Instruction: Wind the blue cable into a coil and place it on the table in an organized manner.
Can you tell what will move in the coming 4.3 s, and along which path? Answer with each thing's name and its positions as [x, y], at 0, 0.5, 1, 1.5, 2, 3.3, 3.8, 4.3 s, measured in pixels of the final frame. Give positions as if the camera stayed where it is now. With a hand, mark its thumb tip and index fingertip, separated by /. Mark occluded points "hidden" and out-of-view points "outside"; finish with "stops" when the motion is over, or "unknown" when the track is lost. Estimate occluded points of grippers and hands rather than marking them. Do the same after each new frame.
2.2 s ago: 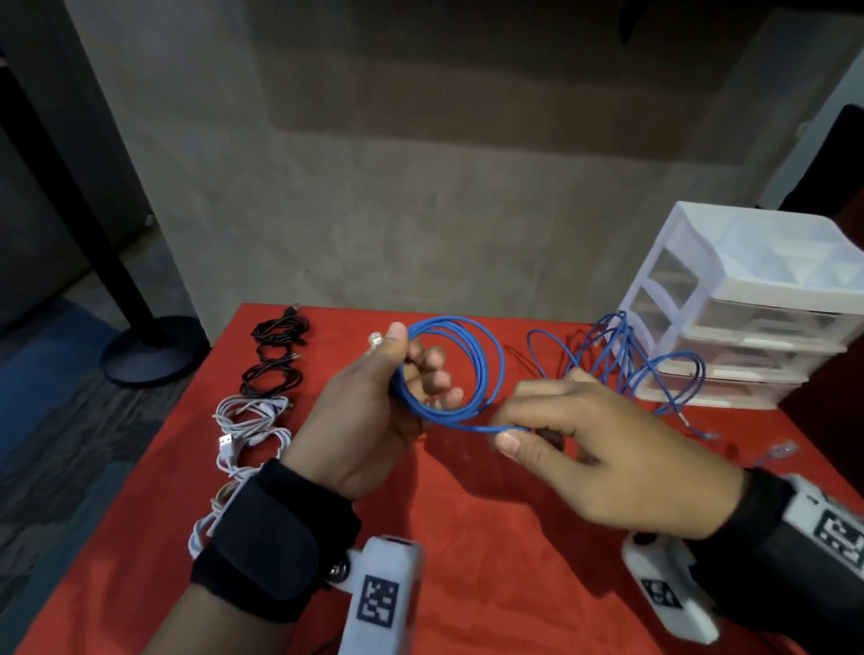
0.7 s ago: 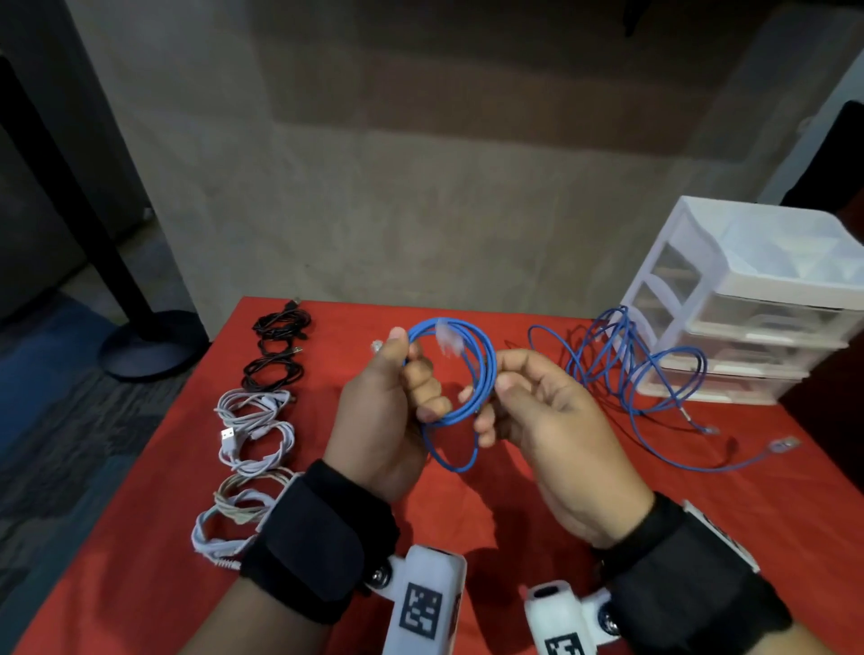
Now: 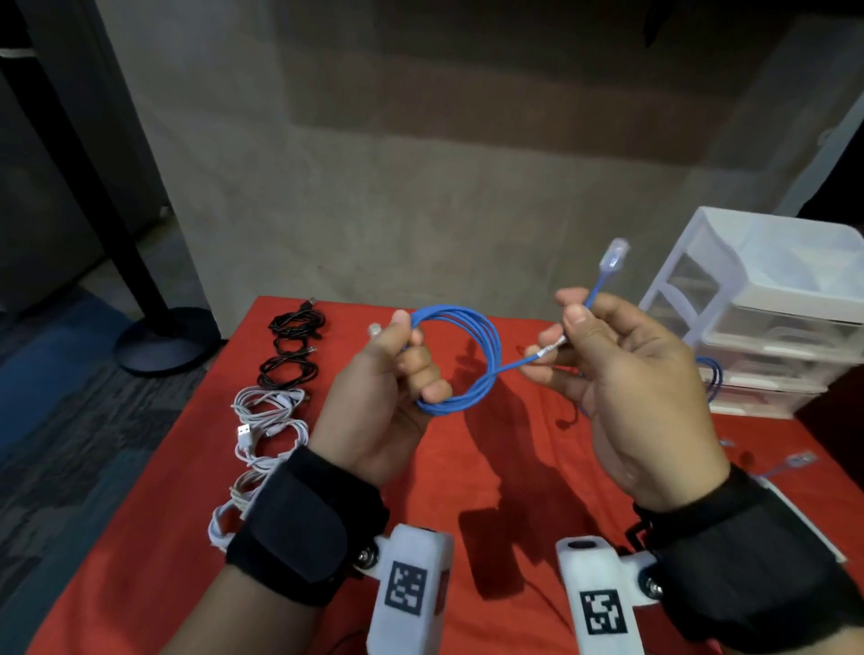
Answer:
blue ethernet cable: [456, 358] [494, 394] [495, 390] [480, 392] [404, 361] [384, 341] stops
blue ethernet cable: [633, 345] [633, 345] [633, 345] [633, 345] [633, 345] [651, 355] [614, 390] [539, 382]
blue ethernet cable: [710, 378] [710, 378] [710, 378] [710, 378] [710, 378] [710, 378] [750, 407] [714, 416]
left hand: [406, 312]/[413, 338] [454, 333]/[452, 362] [444, 336]/[484, 370] [457, 325]/[457, 341] [382, 328]/[378, 335] [639, 401]/[636, 389] [556, 423]/[569, 356] [442, 336]/[442, 332]
right hand: [564, 311]/[553, 305] [522, 356]/[487, 360] [508, 351]/[482, 289] [508, 365]/[499, 359] [422, 344]/[418, 341] [669, 431]/[665, 405] [643, 478]/[631, 441] [757, 466]/[740, 475]

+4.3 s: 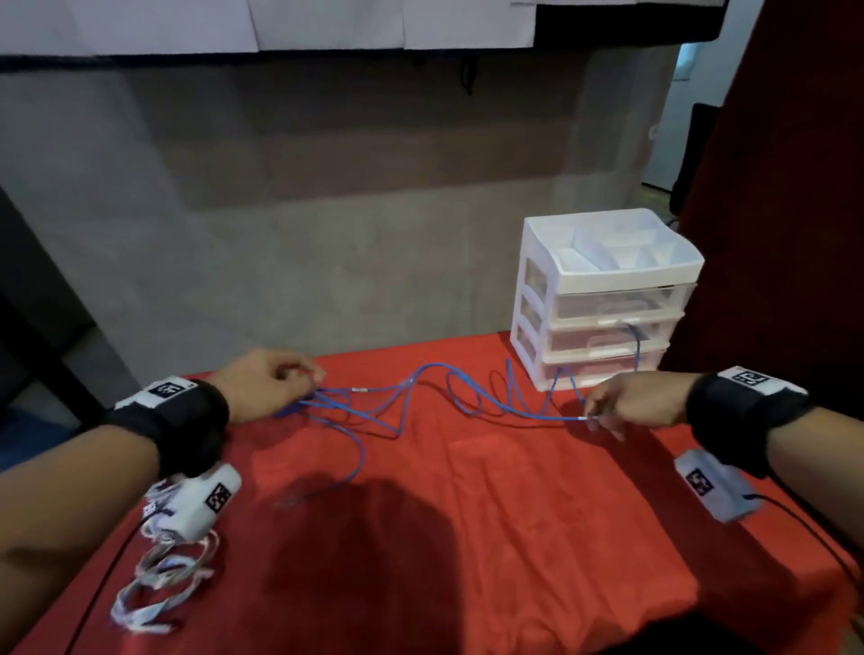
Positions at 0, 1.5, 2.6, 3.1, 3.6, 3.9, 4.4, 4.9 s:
blue ethernet cable: [391, 398] [429, 348] [412, 359] [415, 307] [373, 325] [380, 398] [386, 433] [404, 426]
blue ethernet cable: [540, 392] [549, 408] stops
left hand: [319, 378]/[321, 373] [318, 311]/[337, 345] [279, 344]/[252, 374] [222, 263]/[244, 276] [209, 307]/[245, 319] [253, 383]/[271, 385] [353, 429]/[364, 387] [339, 408]/[349, 428]
right hand: [611, 424]/[598, 435] [515, 276]/[533, 292] [568, 280]/[584, 302] [548, 198]/[543, 219] [494, 241]/[492, 264] [490, 314]/[484, 333] [442, 335]/[433, 355] [508, 292]/[502, 310]

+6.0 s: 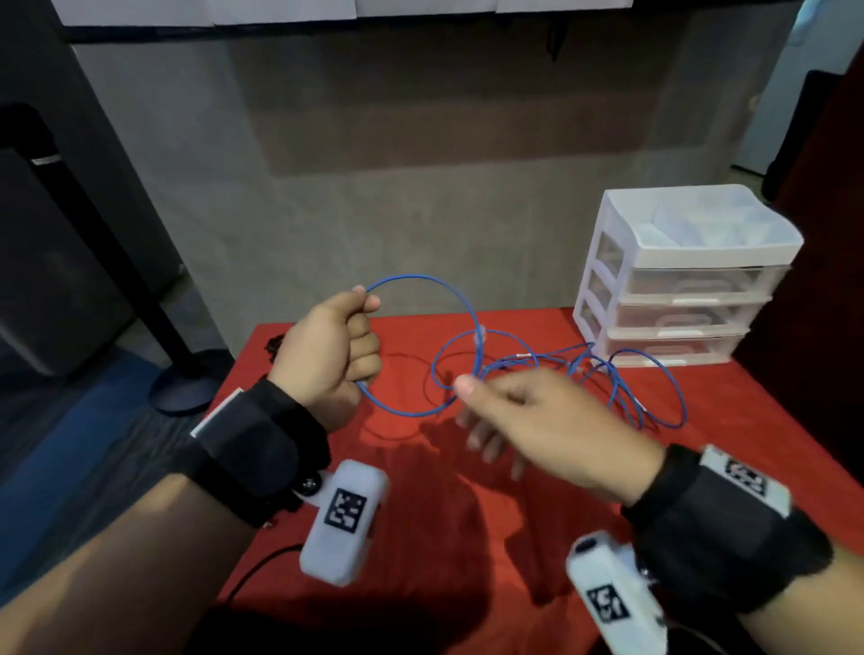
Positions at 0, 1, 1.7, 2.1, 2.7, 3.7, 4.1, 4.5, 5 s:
blue ethernet cable: [439, 354] [461, 371] [467, 412] [462, 392] [438, 368] [416, 367] [422, 343] [415, 360] [414, 368]
left hand: [363, 292]/[372, 306] [407, 322]/[420, 341] [418, 343]/[462, 387] [417, 333]/[413, 359] [392, 359]/[403, 370] [350, 319]/[364, 345] [373, 338]/[397, 351] [364, 326]/[384, 344] [382, 335]/[387, 360]
right hand: [454, 383]/[465, 431] [513, 374]/[468, 346] [489, 359]/[463, 360] [478, 353]/[477, 369] [458, 347]/[451, 362] [470, 370]/[487, 388] [447, 353]/[446, 373] [469, 333]/[467, 336] [495, 339]/[494, 353]

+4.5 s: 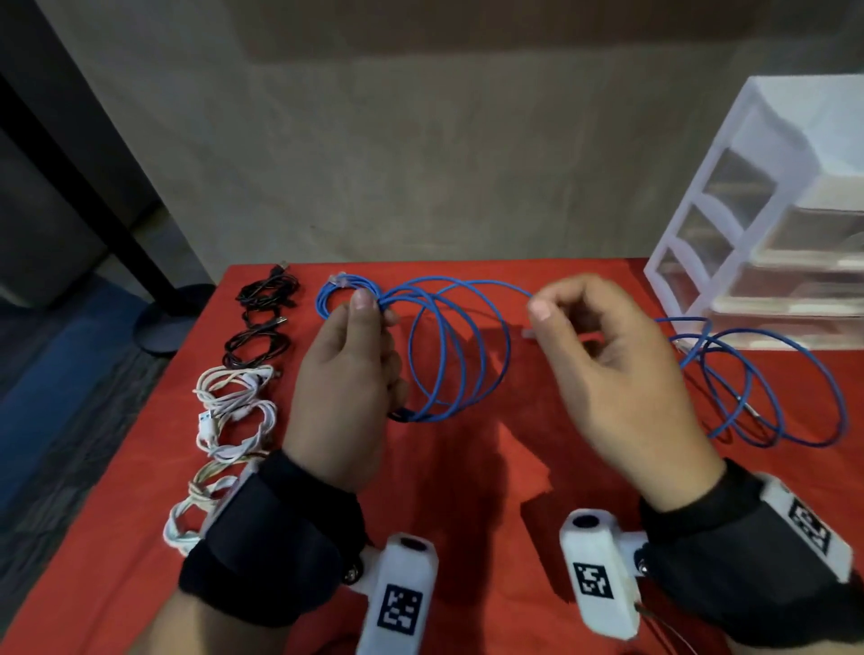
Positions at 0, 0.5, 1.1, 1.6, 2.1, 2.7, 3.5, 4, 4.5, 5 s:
blue ethernet cable: [443, 347] [440, 359] [427, 325] [414, 334] [486, 375] [385, 300] [461, 349] [385, 302] [395, 309] [429, 317]
left hand: [363, 289]/[394, 318] [391, 309]/[397, 343] [363, 307]/[388, 326] [331, 277]/[351, 312] [430, 301]/[451, 355] [287, 245]/[324, 282] [397, 302]/[425, 339] [301, 263]/[322, 287] [308, 280]/[348, 300] [348, 286]/[380, 308]
right hand: [534, 309]/[527, 312] [567, 315]/[565, 339] [477, 348]/[471, 359] [524, 304]/[527, 309] [497, 332]/[481, 355] [519, 354]/[510, 365] [510, 309]/[503, 307] [480, 386]/[471, 385] [528, 305]/[509, 303] [427, 397]/[414, 356]

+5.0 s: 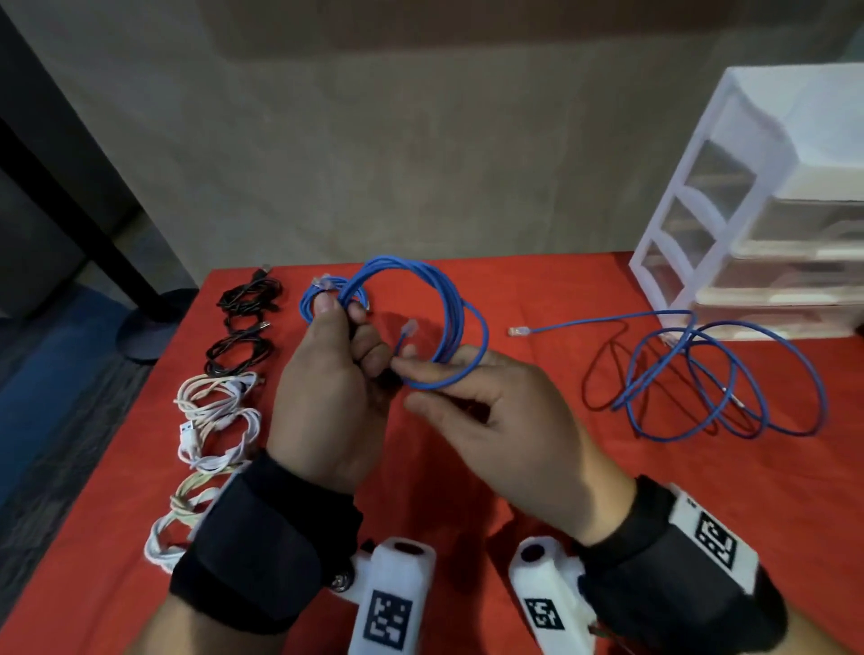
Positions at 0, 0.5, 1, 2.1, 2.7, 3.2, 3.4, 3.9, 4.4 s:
blue ethernet cable: [412, 320] [434, 365] [476, 405] [465, 374] [426, 377] [325, 383] [292, 381] [281, 385] [297, 390]
left hand: [328, 290]/[361, 312] [374, 282]/[397, 325] [434, 317]/[462, 352] [424, 299]/[414, 345] [396, 307]/[414, 324] [376, 316]/[370, 318] [362, 304]/[355, 298] [347, 300]/[342, 300] [355, 303]/[353, 310]
right hand: [411, 401]/[398, 360] [453, 374]/[432, 336] [483, 348]/[476, 360] [465, 337]/[464, 270] [452, 341]/[454, 320] [406, 327]/[392, 311] [401, 321]/[400, 310] [389, 321]/[391, 302] [392, 326]/[396, 319]

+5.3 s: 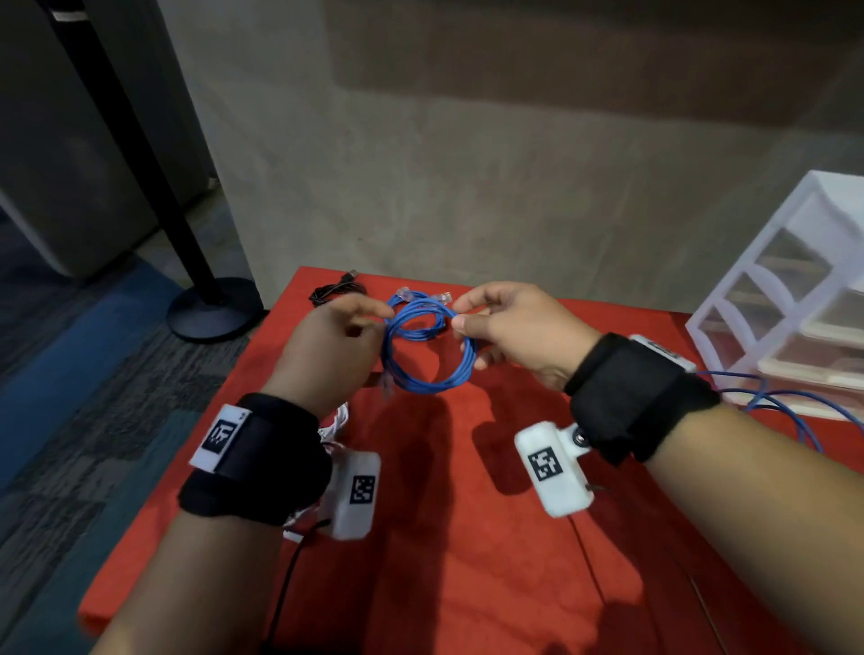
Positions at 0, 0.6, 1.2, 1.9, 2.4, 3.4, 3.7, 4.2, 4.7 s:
blue ethernet cable: [428, 348] [419, 359] [486, 355] stops
blue ethernet cable: [776, 405] [776, 405] [759, 445] [650, 398] [660, 347] [591, 350] [622, 363] [653, 385] [621, 350]
left hand: [374, 329]/[395, 324] [393, 317]/[395, 333] [553, 381]/[559, 370] [505, 317]/[522, 344] [499, 311]/[522, 339] [466, 278]/[494, 304] [502, 295]/[533, 325] [501, 298]/[505, 343] [475, 292]/[491, 328]
right hand: [455, 325]/[455, 318] [510, 319]/[505, 322] [706, 380]/[678, 391] [610, 360]/[607, 317] [627, 332]/[637, 351] [541, 395]/[542, 405] [581, 363]/[584, 370] [632, 346]/[633, 366] [605, 344]/[598, 347]

